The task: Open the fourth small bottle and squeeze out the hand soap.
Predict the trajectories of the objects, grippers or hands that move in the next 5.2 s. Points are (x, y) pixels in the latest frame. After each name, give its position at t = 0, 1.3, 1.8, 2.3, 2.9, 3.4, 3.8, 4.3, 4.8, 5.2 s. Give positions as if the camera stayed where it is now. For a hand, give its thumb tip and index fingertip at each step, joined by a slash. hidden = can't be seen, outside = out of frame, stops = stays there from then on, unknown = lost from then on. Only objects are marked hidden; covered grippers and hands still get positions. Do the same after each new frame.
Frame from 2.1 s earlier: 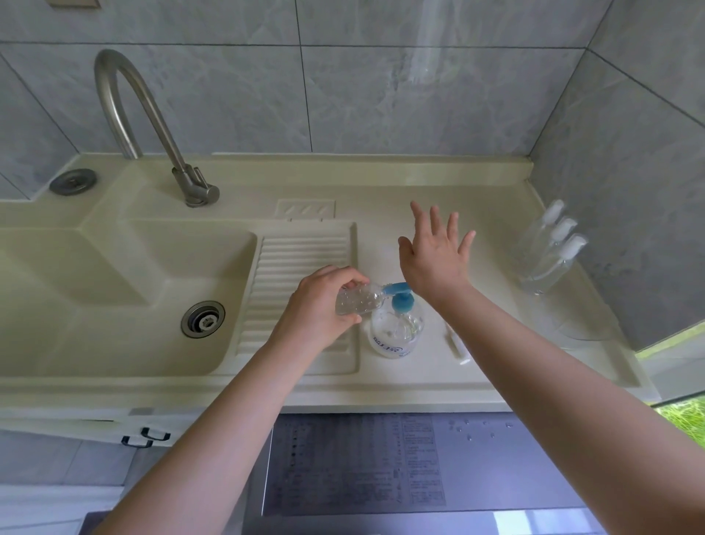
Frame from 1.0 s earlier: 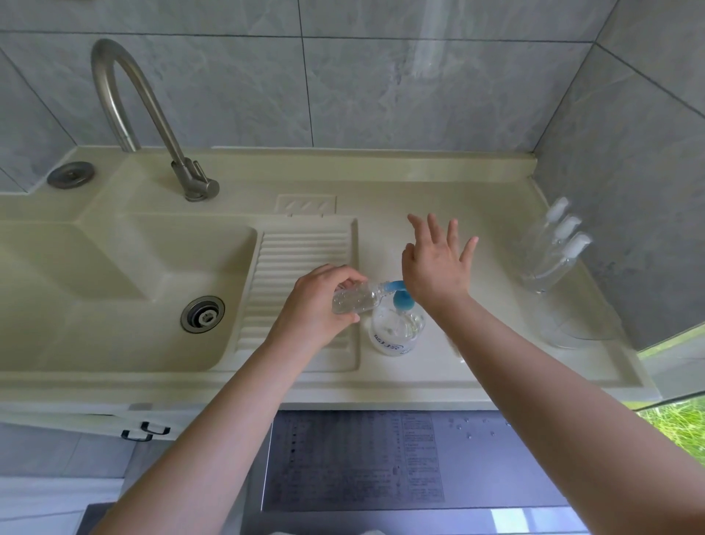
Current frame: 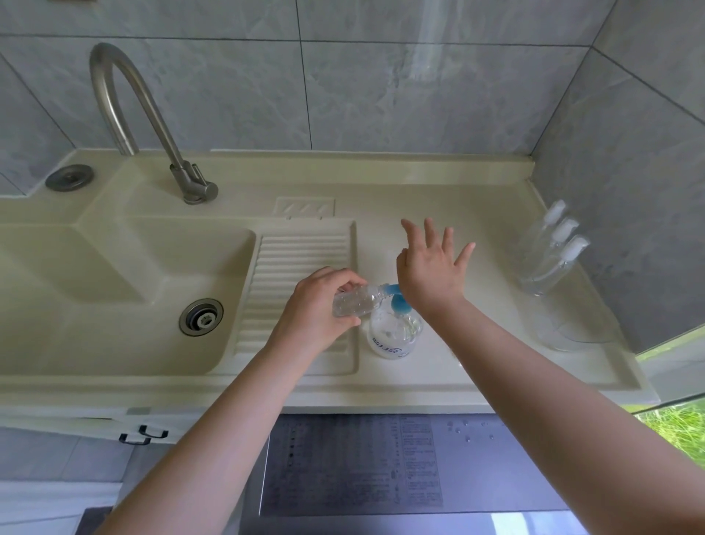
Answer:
right hand: (412, 250)/(409, 217) (402, 239)/(416, 208) (390, 243)/(407, 212) (390, 249)/(410, 212) (391, 255)/(410, 221) (394, 258)/(413, 220) (395, 253)/(413, 219) stops

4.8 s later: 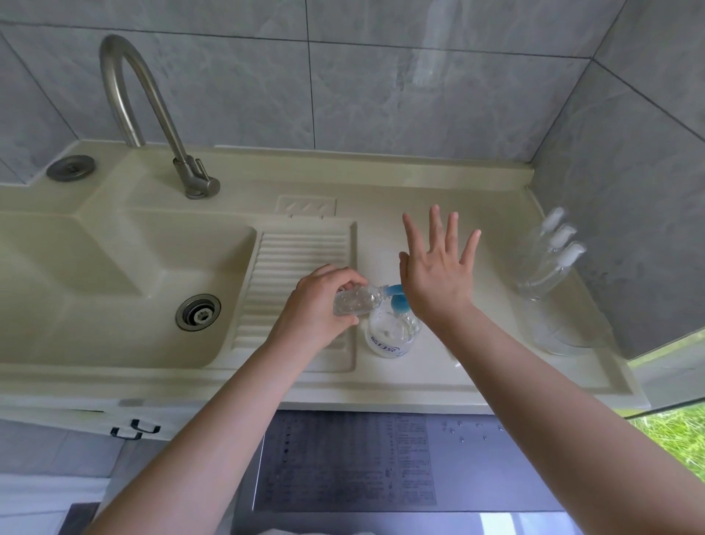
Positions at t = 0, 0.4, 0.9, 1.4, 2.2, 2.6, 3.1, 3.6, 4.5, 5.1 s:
right hand: (405, 250)/(412, 211) (401, 252)/(410, 212) (406, 249)/(411, 212) (402, 250)/(414, 218) (396, 250)/(415, 211) (399, 240)/(422, 198) (400, 242)/(416, 202) (402, 241)/(416, 207) (406, 247)/(415, 214) (406, 251)/(410, 222)

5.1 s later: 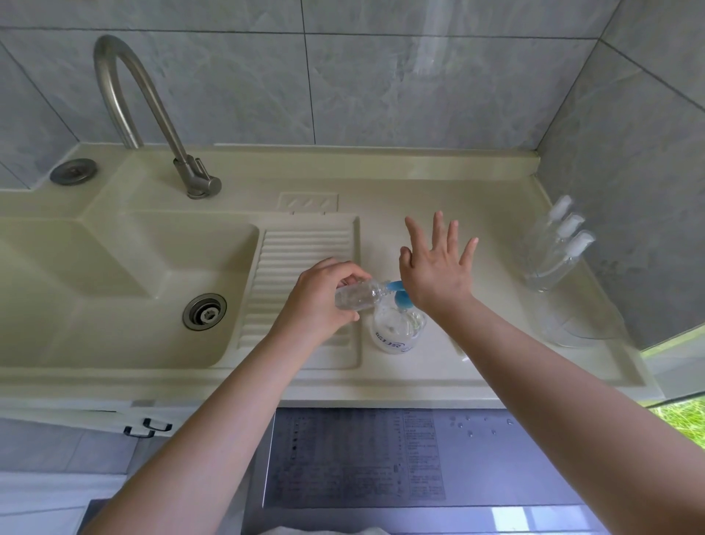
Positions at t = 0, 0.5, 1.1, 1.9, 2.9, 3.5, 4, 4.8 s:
right hand: (409, 246)/(413, 216) (407, 243)/(413, 213) (403, 239)/(419, 211) (409, 248)/(415, 222) (402, 243)/(414, 217) (404, 237)/(419, 209) (409, 244)/(423, 213) (411, 256)/(416, 231)

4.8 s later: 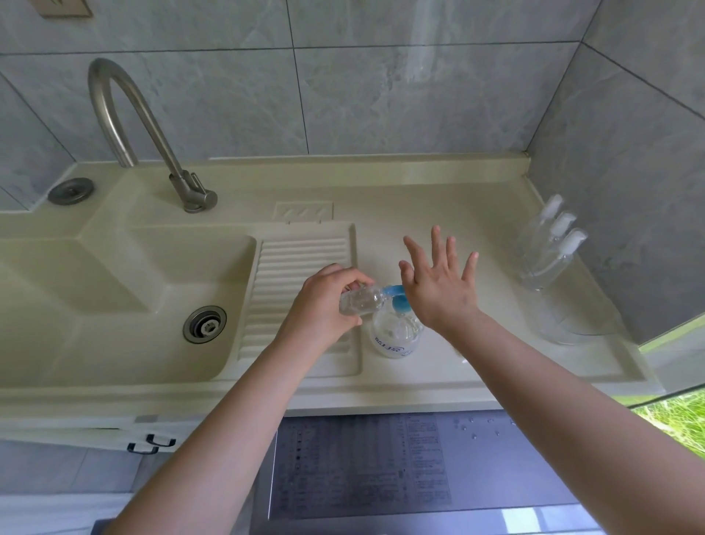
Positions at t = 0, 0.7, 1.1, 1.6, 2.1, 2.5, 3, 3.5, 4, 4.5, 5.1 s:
right hand: (406, 261)/(410, 235) (406, 255)/(413, 227) (404, 258)/(408, 232) (405, 259)/(412, 234) (405, 259)/(413, 233) (405, 260)/(410, 235) (405, 259)/(413, 230) (403, 257)/(412, 226) (404, 257)/(409, 224) (398, 256)/(405, 220) (400, 261)/(400, 230)

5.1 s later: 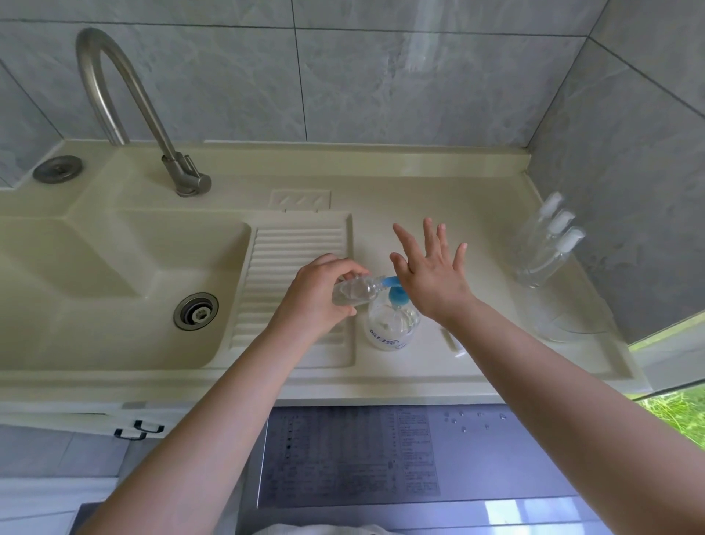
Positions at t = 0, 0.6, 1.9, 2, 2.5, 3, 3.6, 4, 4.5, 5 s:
right hand: (398, 253)/(399, 222) (398, 255)/(404, 225) (397, 238)/(405, 213) (399, 240)/(402, 217) stops

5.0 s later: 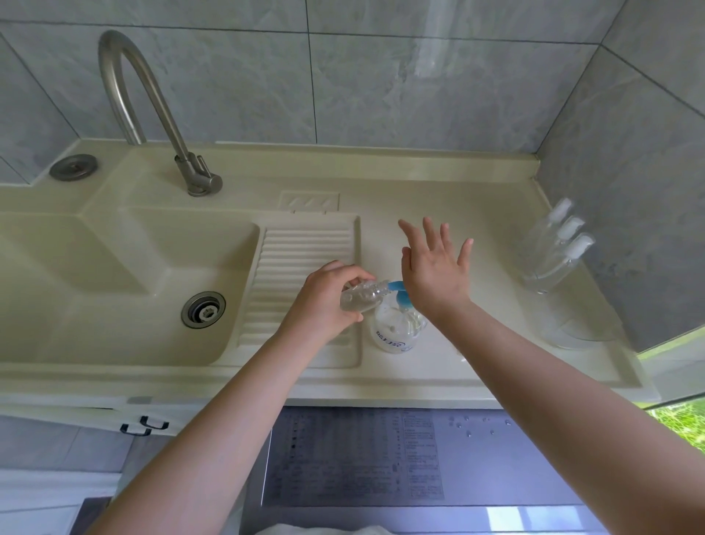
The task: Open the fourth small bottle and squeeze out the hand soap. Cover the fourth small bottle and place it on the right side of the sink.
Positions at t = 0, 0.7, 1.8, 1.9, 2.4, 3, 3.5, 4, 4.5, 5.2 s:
small clear plastic bottle: (362, 296) (363, 298) (359, 314) (360, 312) (364, 309) (356, 314) (357, 306) (357, 303) (371, 305) (386, 309)
white spray cap with tube: (463, 356) (463, 356) (463, 356) (463, 356) (463, 356) (468, 343) (533, 282) (588, 298) (546, 324) (497, 388)
left hand: (364, 321)/(375, 279) (365, 323)/(377, 280) (370, 336)/(369, 297) (371, 336)/(368, 296) (379, 333)/(370, 289) (372, 339)/(360, 295) (378, 326)/(355, 288) (374, 321)/(356, 288) (385, 327)/(371, 287) (412, 327)/(395, 284)
right hand: (411, 247)/(407, 220) (416, 247)/(414, 221) (458, 297)/(452, 256) (458, 306)/(452, 268) (441, 335)/(454, 299) (465, 346)/(464, 319) (486, 248)/(498, 240) (517, 229)/(509, 239) (469, 249)/(462, 250) (436, 276)/(410, 253)

